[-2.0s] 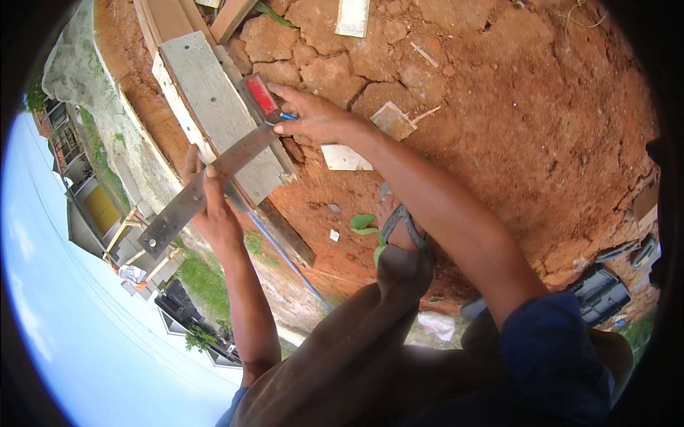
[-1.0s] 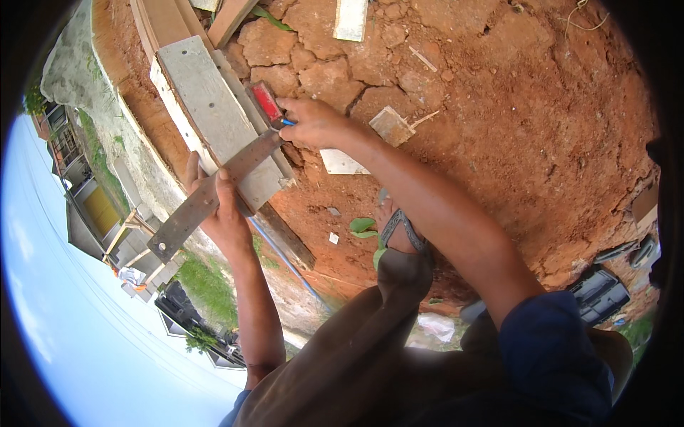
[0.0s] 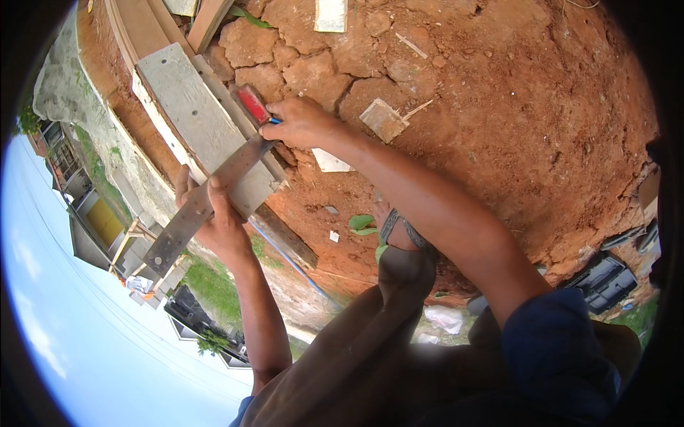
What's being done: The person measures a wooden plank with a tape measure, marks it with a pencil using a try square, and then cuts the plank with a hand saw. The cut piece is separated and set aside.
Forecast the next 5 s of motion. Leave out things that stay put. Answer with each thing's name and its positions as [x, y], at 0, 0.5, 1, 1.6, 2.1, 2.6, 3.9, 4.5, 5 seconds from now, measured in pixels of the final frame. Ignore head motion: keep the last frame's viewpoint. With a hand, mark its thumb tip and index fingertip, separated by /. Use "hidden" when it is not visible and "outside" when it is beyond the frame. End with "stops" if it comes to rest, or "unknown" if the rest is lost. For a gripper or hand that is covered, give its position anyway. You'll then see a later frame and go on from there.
right hand: [264, 134]/[276, 124] [265, 135]/[279, 123] [265, 135]/[275, 116] [263, 134]/[277, 122] [265, 136]/[279, 125] [264, 135]/[277, 124] [257, 127]/[266, 109] [259, 130]/[270, 110] [259, 127]/[271, 102]

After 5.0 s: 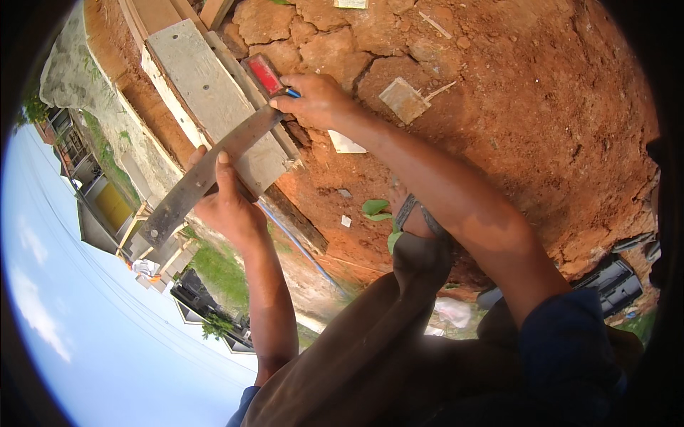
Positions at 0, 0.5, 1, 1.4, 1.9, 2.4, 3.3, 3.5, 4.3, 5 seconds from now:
left hand: [221, 156]/[205, 148] [221, 156]/[204, 150] [221, 155]/[203, 152] [222, 157]/[204, 153] [225, 156]/[206, 152] [240, 154]/[197, 150] stops
right hand: [273, 105]/[286, 81] [271, 107]/[284, 82] [270, 119]/[285, 84] stops

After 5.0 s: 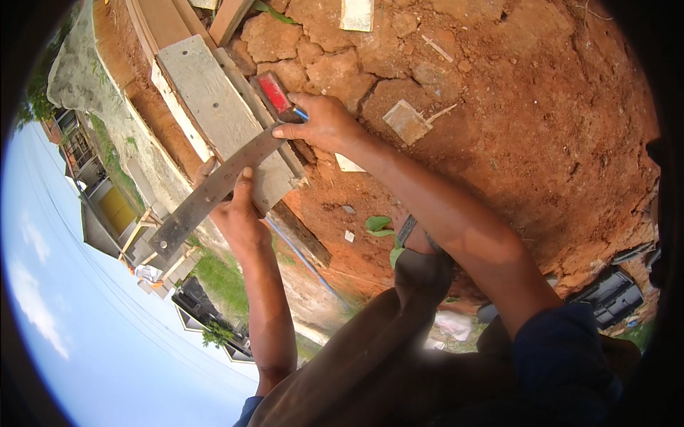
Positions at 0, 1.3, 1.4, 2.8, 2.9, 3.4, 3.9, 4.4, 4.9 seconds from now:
blue pencil: [300, 114] [306, 166] [286, 155] [306, 146] [313, 144] [304, 144] [306, 143] [286, 162] [281, 165]
right hand: [274, 138]/[293, 96] [297, 150]/[299, 142] [294, 139]/[295, 138] [301, 152]/[305, 147] [308, 149]/[311, 144] [306, 147]/[306, 141] [309, 142]/[309, 135] [290, 166]/[282, 161] [282, 172]/[275, 168]

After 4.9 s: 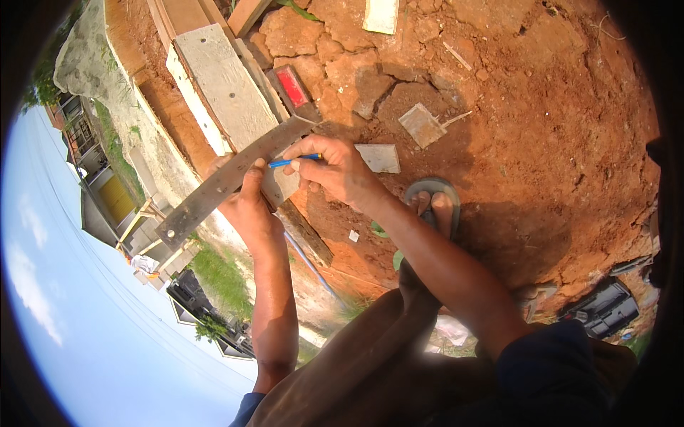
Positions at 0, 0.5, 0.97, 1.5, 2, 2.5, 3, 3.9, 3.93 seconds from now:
metal try square with red handle: [247, 159] [246, 161] [239, 172] [262, 157] [266, 151] [289, 139] [283, 134] [269, 141] [269, 141]
blue pencil: [294, 160] [306, 118] [277, 121] [285, 117] [290, 113] [302, 107] [300, 107] [287, 108] [287, 107]
left hand: [259, 164]/[233, 157] [260, 164]/[233, 157] [268, 160]/[242, 153] [320, 209]/[293, 214] [314, 211]/[289, 212] [320, 144]/[308, 148] [308, 136]/[306, 142] [302, 143]/[300, 146] [302, 143]/[300, 146]
right hand: [295, 167]/[287, 163] [315, 141]/[305, 132] [288, 150]/[283, 142] [294, 145]/[289, 136] [298, 141]/[294, 135] [316, 134]/[308, 128] [322, 132]/[306, 127] [298, 142]/[288, 124] [298, 142]/[289, 124]

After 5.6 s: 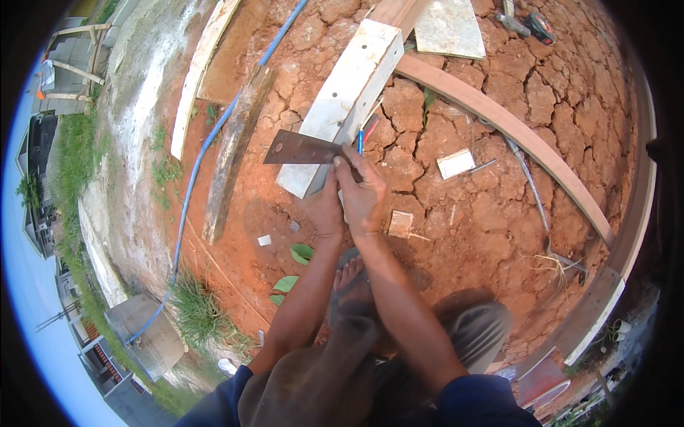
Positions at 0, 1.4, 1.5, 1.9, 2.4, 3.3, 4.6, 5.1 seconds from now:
metal try square with red handle: [311, 149] [321, 150] [321, 150] [320, 150] [321, 150] [322, 150] [321, 149] [333, 143]
blue pencil: [360, 141] [344, 178] [346, 175] [344, 177] [328, 183] [338, 181] [382, 130] [373, 125]
left hand: [335, 167]/[313, 160] [335, 168]/[333, 171] [337, 170]/[338, 174] [337, 166]/[337, 176] [334, 176]/[339, 178] [338, 171]/[338, 170] [342, 165]/[321, 158] [341, 168]/[327, 162]
right hand: [341, 163]/[347, 148] [351, 192]/[344, 178] [352, 190]/[345, 176] [350, 193]/[343, 179] [342, 199]/[332, 181] [347, 196]/[339, 180] [373, 157]/[373, 135] [359, 159]/[364, 142]

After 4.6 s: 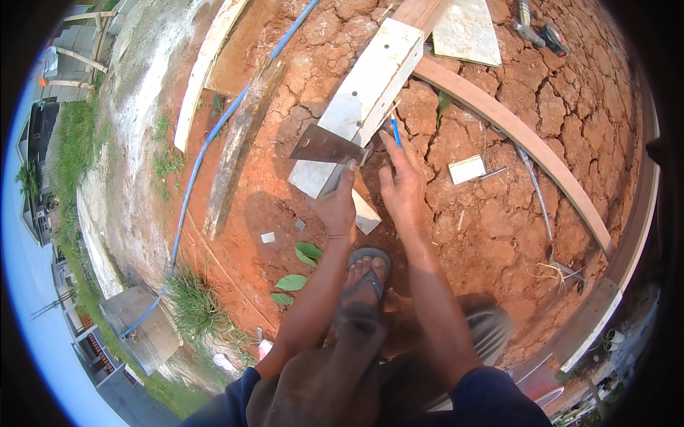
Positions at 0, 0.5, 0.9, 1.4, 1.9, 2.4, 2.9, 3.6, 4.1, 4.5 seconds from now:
metal try square with red handle: [333, 147] [345, 142] [365, 128] [315, 151] [352, 230] [339, 185] [348, 191] [348, 190] stops
blue pencil: [397, 131] [386, 126] [381, 137] [367, 185] [439, 186] [419, 219] [473, 232] [484, 224] [414, 143] [348, 109]
left hand: [354, 165]/[332, 157] [352, 168]/[337, 161] [357, 172]/[338, 163] [360, 241]/[357, 220] [294, 236]/[293, 225] [294, 157]/[297, 132] [308, 157]/[296, 159] [308, 156]/[300, 153] [311, 154]/[305, 156] [313, 154]/[307, 155]
right hand: [386, 158]/[387, 136] [371, 160]/[376, 142] [372, 164]/[378, 153] [373, 232]/[381, 225] [441, 212]/[419, 190] [413, 232]/[397, 216] [463, 255]/[457, 242] [475, 249]/[468, 234] [442, 138]/[424, 116] [344, 113]/[338, 100]

